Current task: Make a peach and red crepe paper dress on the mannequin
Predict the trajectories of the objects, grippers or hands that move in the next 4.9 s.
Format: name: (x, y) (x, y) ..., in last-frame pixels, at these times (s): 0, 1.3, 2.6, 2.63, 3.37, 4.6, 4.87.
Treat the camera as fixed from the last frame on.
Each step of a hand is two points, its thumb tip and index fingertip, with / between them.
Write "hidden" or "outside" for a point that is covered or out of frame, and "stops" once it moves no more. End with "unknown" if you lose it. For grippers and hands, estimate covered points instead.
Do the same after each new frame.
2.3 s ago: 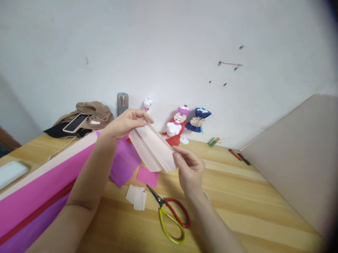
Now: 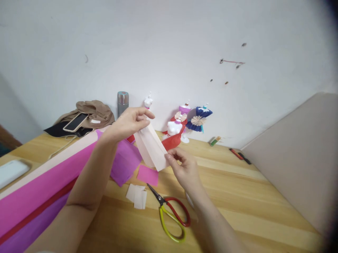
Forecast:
peach crepe paper sheet: (152, 148) (163, 141) (161, 143) (160, 143) (159, 142) (157, 145) (157, 143)
left hand: (149, 123)/(154, 121) (167, 116)/(170, 120) (170, 120)/(170, 122) (170, 120)/(170, 122) (170, 119)/(169, 117) (172, 131)/(171, 123) (166, 135)/(174, 120)
right hand: (167, 155)/(167, 160) (176, 147)/(176, 150) (172, 142)/(176, 136) (171, 141)/(176, 134) (170, 139)/(167, 136) stops

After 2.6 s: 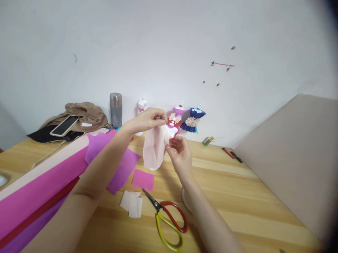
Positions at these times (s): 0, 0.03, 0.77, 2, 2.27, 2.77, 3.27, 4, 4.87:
peach crepe paper sheet: (155, 146) (155, 146) (153, 146) (151, 149) (152, 146) (156, 140) (152, 144) (147, 147) (148, 152)
left hand: (165, 123)/(164, 125) (165, 123)/(164, 125) (165, 122)/(163, 119) (167, 134)/(166, 125) (161, 138)/(168, 123) (154, 138)/(168, 121) (160, 138)/(162, 118) (158, 134)/(157, 127) (159, 138)/(155, 137)
right hand: (166, 145)/(171, 139) (166, 144)/(171, 137) (165, 142)/(162, 139) (165, 142)/(164, 140) (165, 143)/(165, 140) (165, 143)/(164, 140) (164, 143)/(163, 138) (164, 143)/(163, 139) (167, 150)/(170, 147)

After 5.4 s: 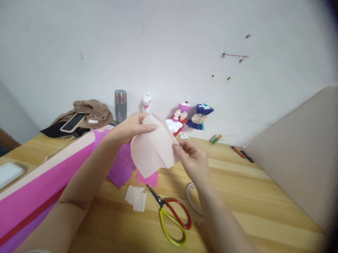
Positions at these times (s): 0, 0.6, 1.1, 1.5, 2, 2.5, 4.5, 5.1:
peach crepe paper sheet: (154, 148) (161, 147) (156, 143) (158, 145) (160, 151) (160, 155) (129, 201) (134, 203)
red and yellow scissors: (167, 212) (167, 212) (167, 212) (167, 212) (167, 212) (167, 212) (165, 220) (179, 215)
left hand: (161, 129)/(159, 128) (156, 130)/(153, 129) (151, 124)/(154, 120) (149, 122)/(153, 119) (151, 127)/(153, 128) (153, 133)/(158, 139) (128, 166)/(126, 171) (130, 172)/(132, 177)
right hand: (175, 145)/(173, 150) (177, 145)/(178, 147) (182, 146)/(183, 143) (183, 146)/(182, 144) (182, 145)/(174, 150) (168, 155)/(168, 159) (170, 215)/(161, 198) (177, 213)/(174, 197)

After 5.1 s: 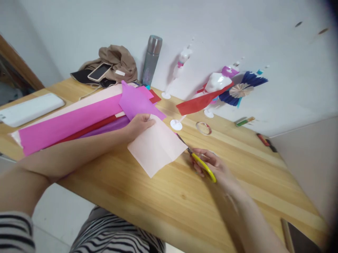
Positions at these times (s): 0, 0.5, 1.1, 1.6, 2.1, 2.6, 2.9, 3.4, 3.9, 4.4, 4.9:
peach crepe paper sheet: (156, 146) (160, 149) (159, 151) (159, 152) (158, 154) (158, 155) (158, 155) (158, 155) (160, 157) (160, 158) (160, 161)
red and yellow scissors: (199, 160) (201, 168) (204, 178) (201, 178) (200, 177) (198, 178) (198, 178) stops
left hand: (156, 121)/(157, 126) (158, 123)/(158, 128) (159, 126)/(158, 131) (160, 128)/(158, 133) (160, 129)/(158, 134) (160, 130)/(159, 135) (160, 130)/(159, 135) (161, 130)/(160, 135) (164, 135)/(162, 135) (164, 138)/(161, 137) (166, 140)/(161, 139)

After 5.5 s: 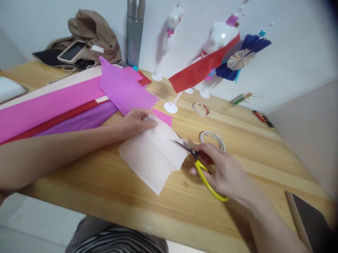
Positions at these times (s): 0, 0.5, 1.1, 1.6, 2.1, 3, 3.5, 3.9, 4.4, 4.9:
red and yellow scissors: (201, 162) (198, 162) (199, 162) (199, 162) (198, 162) (190, 149) (196, 148) (195, 147) stops
right hand: (189, 165)/(192, 156) (187, 165)/(191, 158) (190, 163)/(189, 156) (189, 161)/(187, 152) (187, 163)/(188, 154) (182, 149)/(180, 142) (183, 150)/(188, 146) (181, 150)/(188, 145) (180, 148)/(180, 142) (177, 147)/(181, 144)

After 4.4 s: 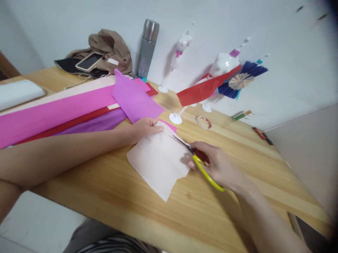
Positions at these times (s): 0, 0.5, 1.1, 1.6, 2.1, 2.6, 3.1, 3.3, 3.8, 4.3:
peach crepe paper sheet: (160, 160) (160, 159) (160, 160) (160, 161) (159, 162) (159, 163) (160, 163) (160, 163) (158, 163) (159, 166)
red and yellow scissors: (198, 159) (198, 158) (198, 157) (196, 158) (190, 152) (188, 150) (189, 150) (189, 150) (189, 151) (184, 148)
left hand: (166, 131)/(162, 136) (166, 131)/(160, 136) (167, 132)/(163, 138) (167, 135)/(166, 138) (167, 136)/(166, 138) (169, 136)/(169, 138) (168, 134)/(166, 138) (168, 135)/(166, 138) (168, 135)/(164, 137) (168, 138)/(168, 136)
right hand: (186, 158)/(185, 153) (183, 157)/(185, 155) (184, 156)/(183, 154) (183, 158)/(183, 151) (178, 151)/(180, 147) (175, 149)/(177, 146) (176, 149)/(177, 146) (176, 149)/(177, 146) (175, 150)/(178, 146) (172, 148)/(176, 145)

